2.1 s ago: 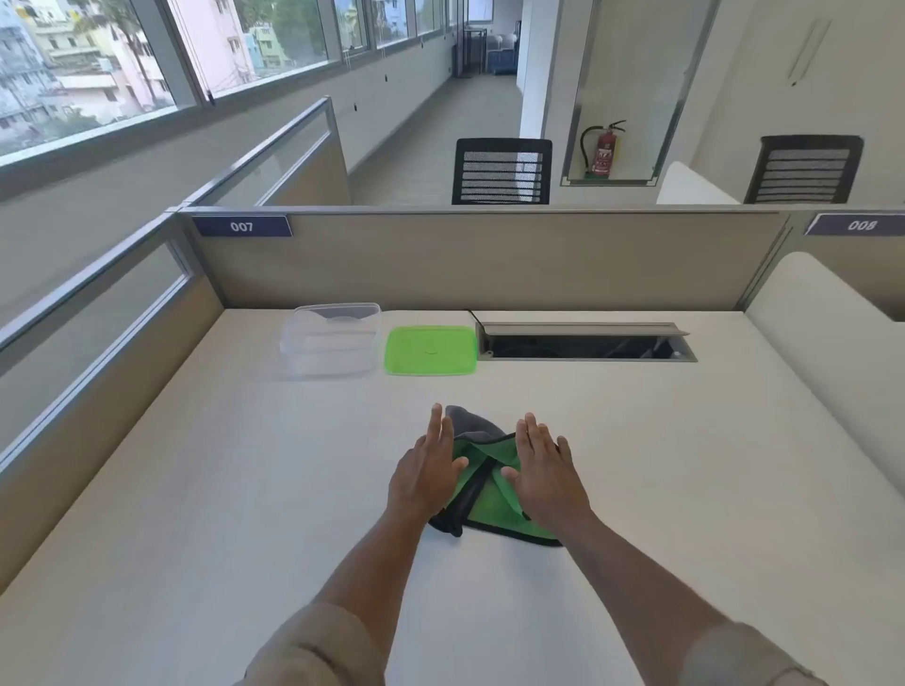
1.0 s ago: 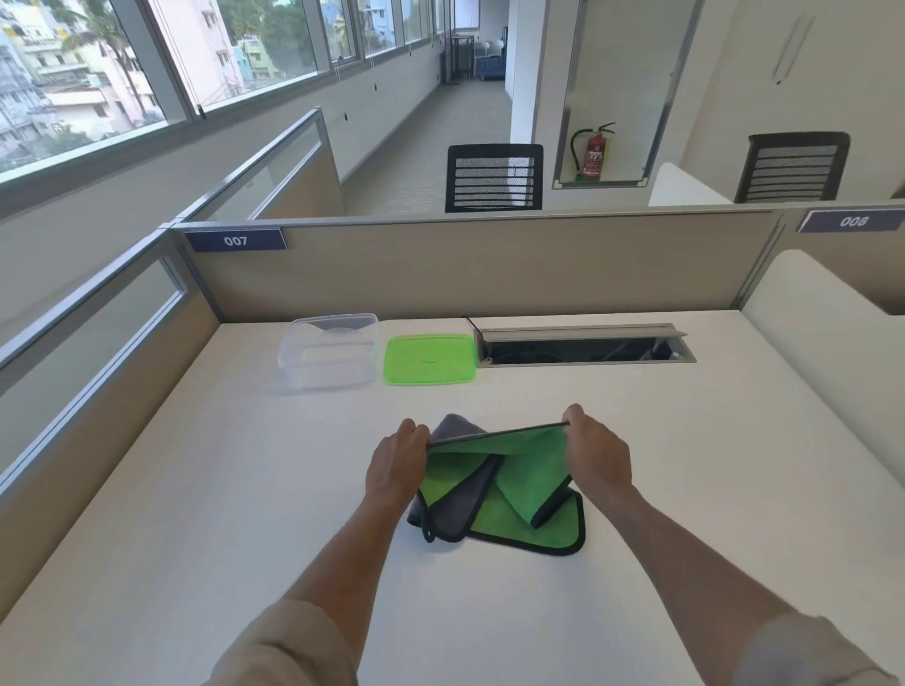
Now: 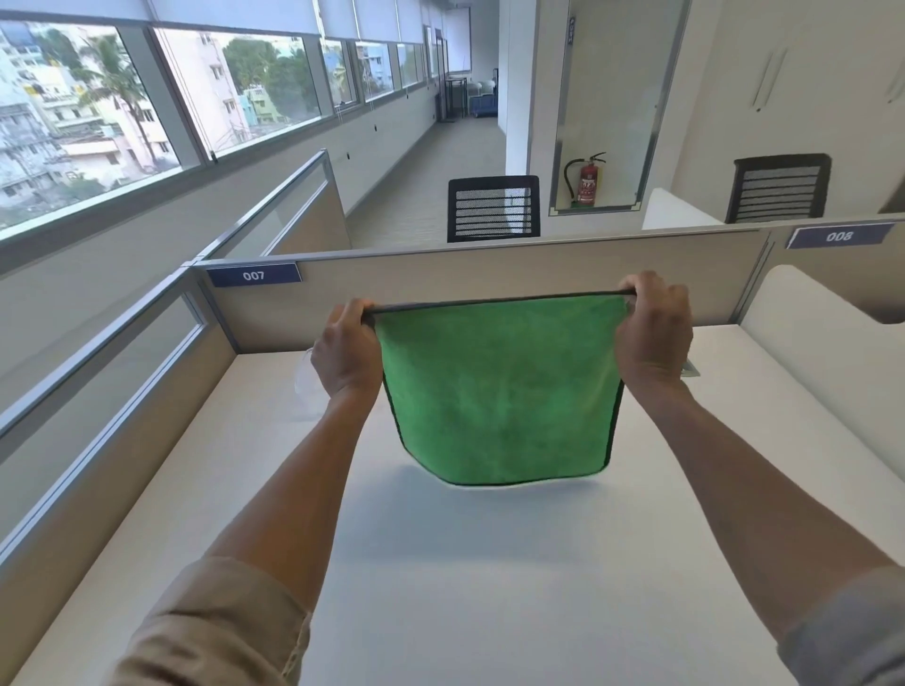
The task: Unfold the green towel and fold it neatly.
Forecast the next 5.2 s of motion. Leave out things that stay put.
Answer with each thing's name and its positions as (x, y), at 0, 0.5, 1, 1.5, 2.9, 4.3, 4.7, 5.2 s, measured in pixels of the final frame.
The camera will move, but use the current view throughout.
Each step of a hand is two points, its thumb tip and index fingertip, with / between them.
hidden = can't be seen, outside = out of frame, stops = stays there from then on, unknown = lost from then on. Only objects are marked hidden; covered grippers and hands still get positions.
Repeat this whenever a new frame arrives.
green towel with black trim: (502, 389) (503, 438) (492, 507) (491, 480) (492, 479) (531, 474) (542, 479) (529, 481)
left hand: (355, 315)/(369, 308) (365, 418)/(377, 405) (370, 488)/(364, 500) (388, 444)/(386, 452) (415, 445)/(405, 437) (542, 411)/(522, 401) (573, 429)/(554, 426) (548, 453)/(548, 458)
right hand: (654, 302)/(634, 289) (651, 430)/(640, 416) (609, 505)/(615, 508) (593, 441)/(594, 438) (399, 543)/(393, 523) (564, 484)/(562, 487) (596, 515)/(598, 519) (575, 519)/(578, 502)

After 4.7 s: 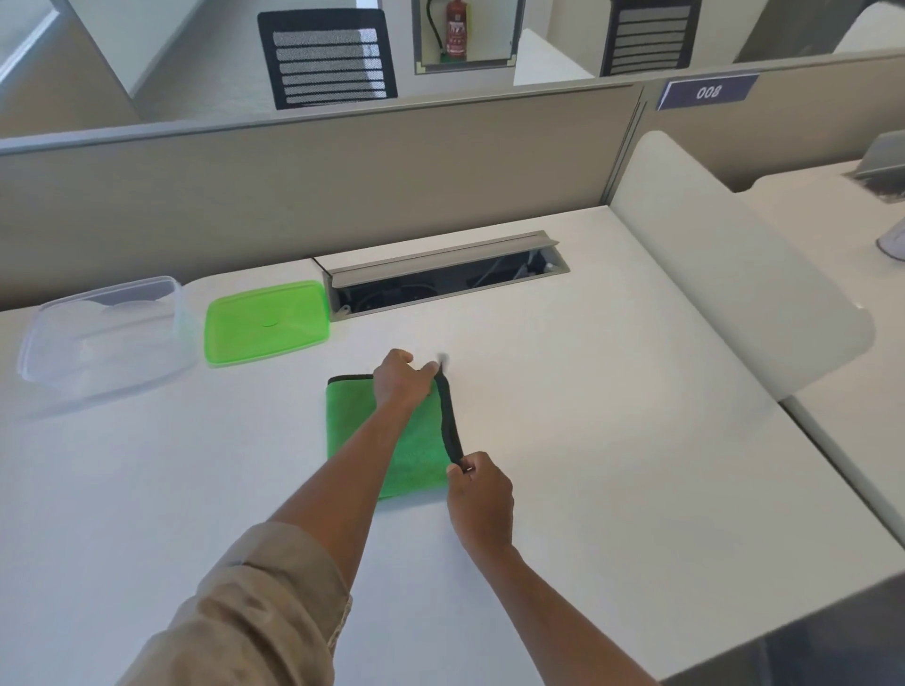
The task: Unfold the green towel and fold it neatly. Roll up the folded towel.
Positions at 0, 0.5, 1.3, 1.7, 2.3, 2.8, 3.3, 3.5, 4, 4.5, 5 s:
green towel with black trim: (396, 436) (376, 447) (387, 433) (383, 438) (381, 439) (389, 417) (394, 421) (396, 422) (394, 424) (386, 439) (369, 452)
left hand: (430, 365)/(411, 362) (398, 405)/(400, 410) (349, 495)/(357, 482) (346, 494)/(350, 480) (325, 461)/(317, 452) (334, 398)/(318, 424) (336, 404)/(322, 422) (336, 405)/(325, 433) (330, 406)/(325, 433) (314, 430)/(331, 446) (292, 446)/(312, 459)
right hand: (457, 467)/(460, 470) (432, 481)/(434, 461) (450, 486)/(430, 461) (450, 482)/(433, 468) (427, 442)/(438, 426) (437, 386)/(451, 382) (445, 391)/(455, 395) (447, 390)/(461, 402) (444, 398)/(455, 406) (433, 411)/(451, 423) (420, 423)/(437, 417)

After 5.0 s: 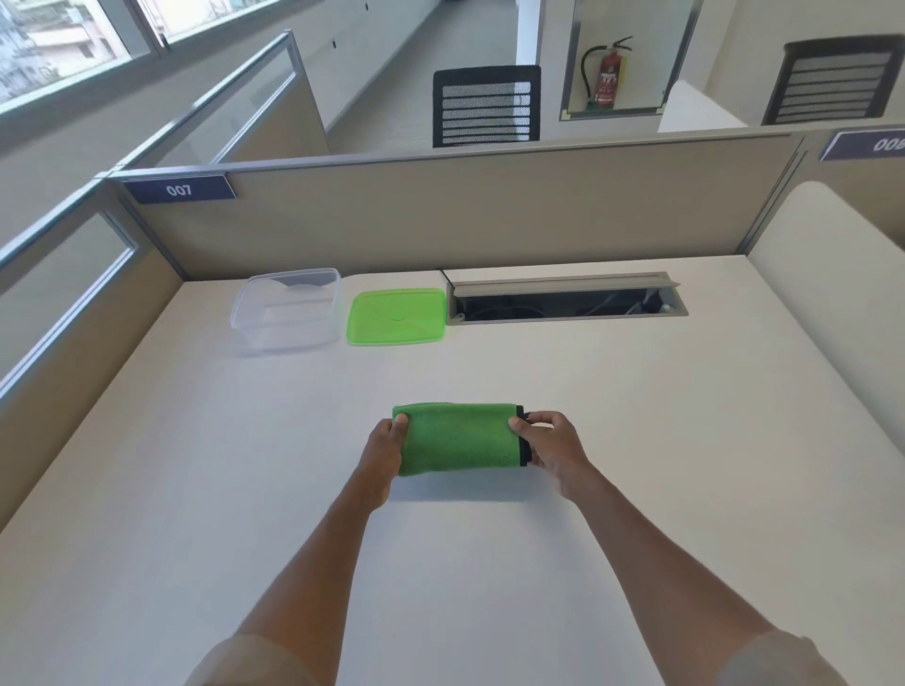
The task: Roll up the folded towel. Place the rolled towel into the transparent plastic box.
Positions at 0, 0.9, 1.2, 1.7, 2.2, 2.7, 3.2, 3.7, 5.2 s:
green towel with black trim: (460, 437) (386, 416) (340, 391) (287, 334) (267, 271) (276, 263) (281, 285) (286, 294) (280, 307)
left hand: (400, 415)/(412, 433) (330, 415)/(319, 416) (287, 398)/(295, 392) (242, 342)/(246, 328) (217, 278)/(228, 267) (234, 275)/(242, 264) (236, 293)/(255, 286) (240, 301)/(251, 295) (348, 330)/(365, 322)
right hand: (509, 422)/(525, 422) (437, 402)/(450, 399) (393, 379)/(402, 379) (333, 317)/(341, 316) (316, 260)/(322, 259) (316, 253)/(323, 249) (325, 274)/(323, 268) (331, 284)/(329, 287) (422, 329)/(416, 321)

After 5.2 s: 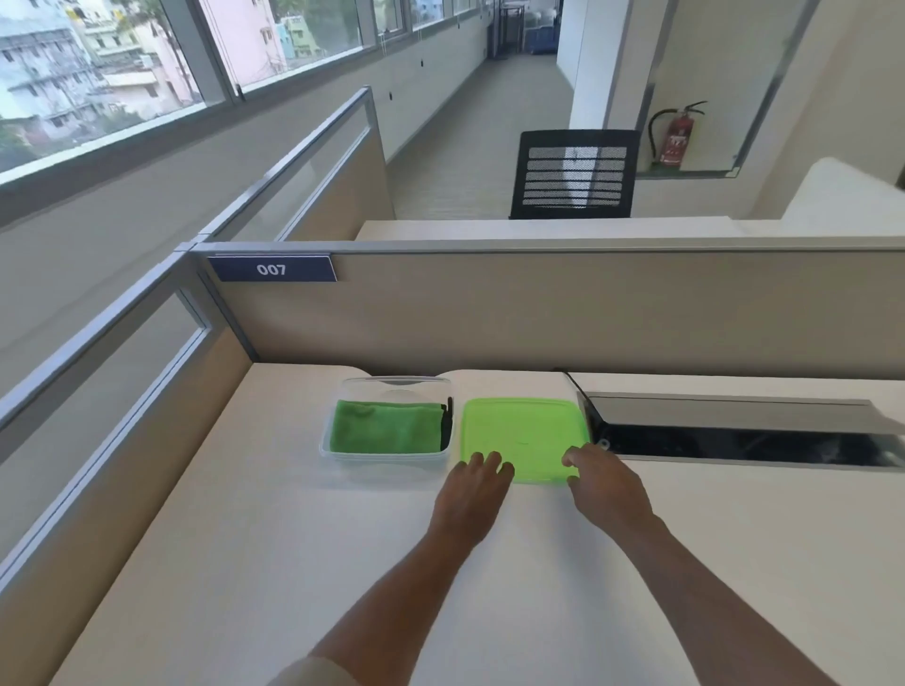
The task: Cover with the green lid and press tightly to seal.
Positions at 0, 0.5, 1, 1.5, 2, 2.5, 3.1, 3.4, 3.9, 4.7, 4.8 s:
green plastic lid: (523, 438) (525, 441) (538, 451) (559, 443) (472, 419) (403, 420) stops
left hand: (485, 476)/(504, 462) (482, 482)/(496, 476) (480, 499)/(501, 490) (500, 444)/(503, 427) (411, 425)/(389, 383) (357, 413)/(322, 388) (362, 406)/(328, 386) (355, 407)/(326, 383) (352, 410)/(331, 378) stops
right hand: (579, 477)/(566, 461) (596, 494)/(581, 475) (625, 499)/(606, 472) (643, 462)/(644, 458) (543, 401)/(554, 391) (446, 413)/(459, 388) (446, 404)/(456, 387) (444, 405)/(456, 383) (444, 406)/(451, 379) stops

